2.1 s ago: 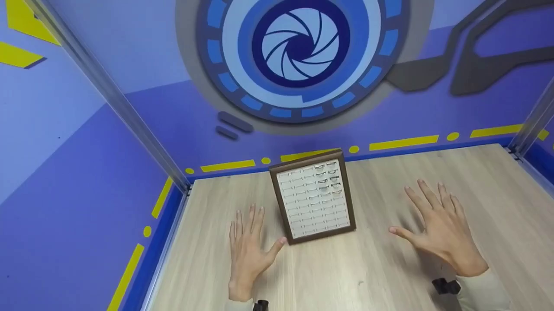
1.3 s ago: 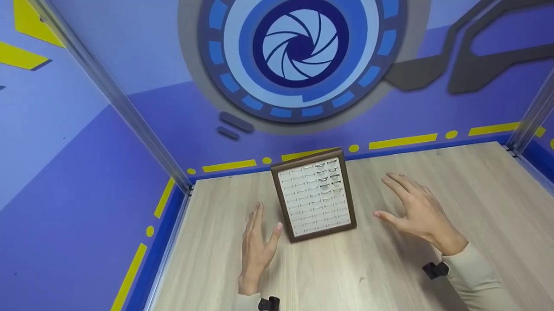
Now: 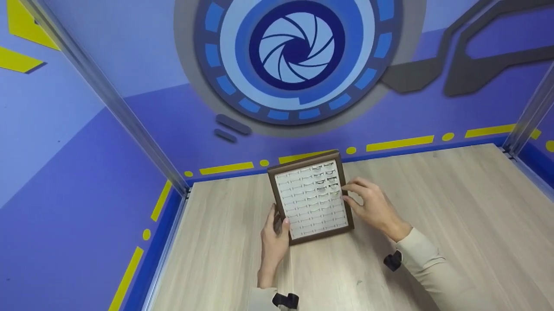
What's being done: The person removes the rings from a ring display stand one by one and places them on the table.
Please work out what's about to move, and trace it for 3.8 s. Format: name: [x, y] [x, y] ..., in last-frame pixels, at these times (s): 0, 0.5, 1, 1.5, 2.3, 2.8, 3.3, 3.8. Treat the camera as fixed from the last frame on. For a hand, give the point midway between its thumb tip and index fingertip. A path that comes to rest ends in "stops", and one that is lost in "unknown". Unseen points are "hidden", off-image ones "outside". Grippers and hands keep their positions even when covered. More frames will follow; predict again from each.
thin gold ring: [335, 194] [335, 193] [334, 193] [334, 192] [339, 193] [347, 195] [361, 199] [367, 203]
right hand: [345, 196] [340, 197] [338, 197] [338, 197] [343, 198] [354, 199] [365, 204] [372, 210]

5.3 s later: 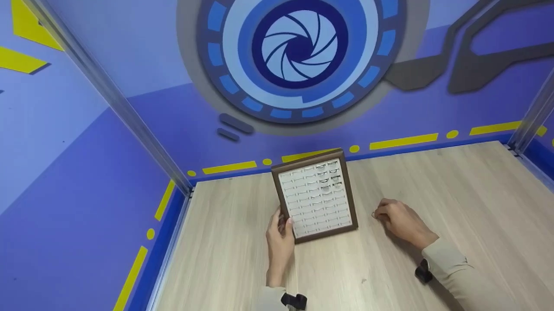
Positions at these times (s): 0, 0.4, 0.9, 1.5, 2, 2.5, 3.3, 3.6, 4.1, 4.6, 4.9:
right hand: [379, 218] [379, 220] [378, 218] [366, 200] [353, 192] [343, 190] stops

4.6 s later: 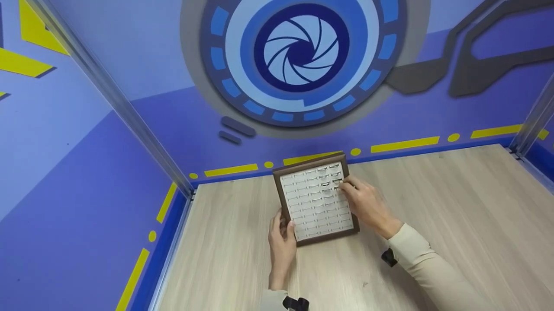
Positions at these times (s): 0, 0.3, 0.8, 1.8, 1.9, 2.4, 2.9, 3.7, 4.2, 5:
ornate metal ring: [339, 187] [340, 187] [340, 187] [342, 189] [343, 189] [354, 193] [366, 197] [380, 202] [384, 206] [386, 216]
right hand: [342, 193] [343, 193] [344, 192] [347, 194] [348, 195] [359, 199] [370, 204] [384, 210] [388, 212] [390, 219]

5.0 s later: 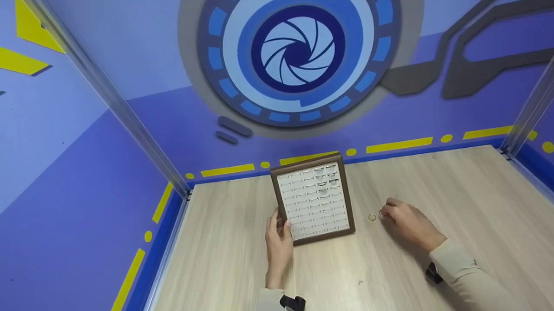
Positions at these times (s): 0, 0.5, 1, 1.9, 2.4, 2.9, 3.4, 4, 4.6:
right hand: [386, 218] [385, 220] [386, 220] [380, 209] [367, 196] [348, 188] [338, 187] stops

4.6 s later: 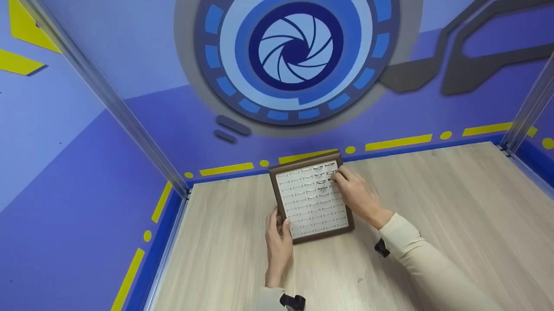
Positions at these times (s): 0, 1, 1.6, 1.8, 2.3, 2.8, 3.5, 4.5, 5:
dark metal band ring: [332, 179] [332, 179] [333, 180] [333, 179] [336, 181] [340, 184] [357, 192] [379, 201] [385, 206]
right hand: [336, 183] [336, 184] [338, 184] [338, 185] [340, 186] [346, 189] [361, 199] [381, 209] [388, 214]

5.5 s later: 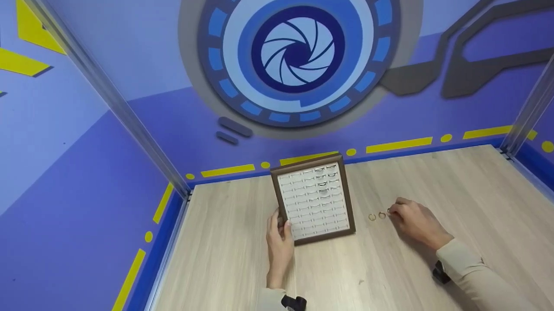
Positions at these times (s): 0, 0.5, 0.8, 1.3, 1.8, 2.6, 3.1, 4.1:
right hand: [394, 217] [395, 218] [394, 219] [395, 218] [386, 202] [344, 180] [333, 180] [335, 180]

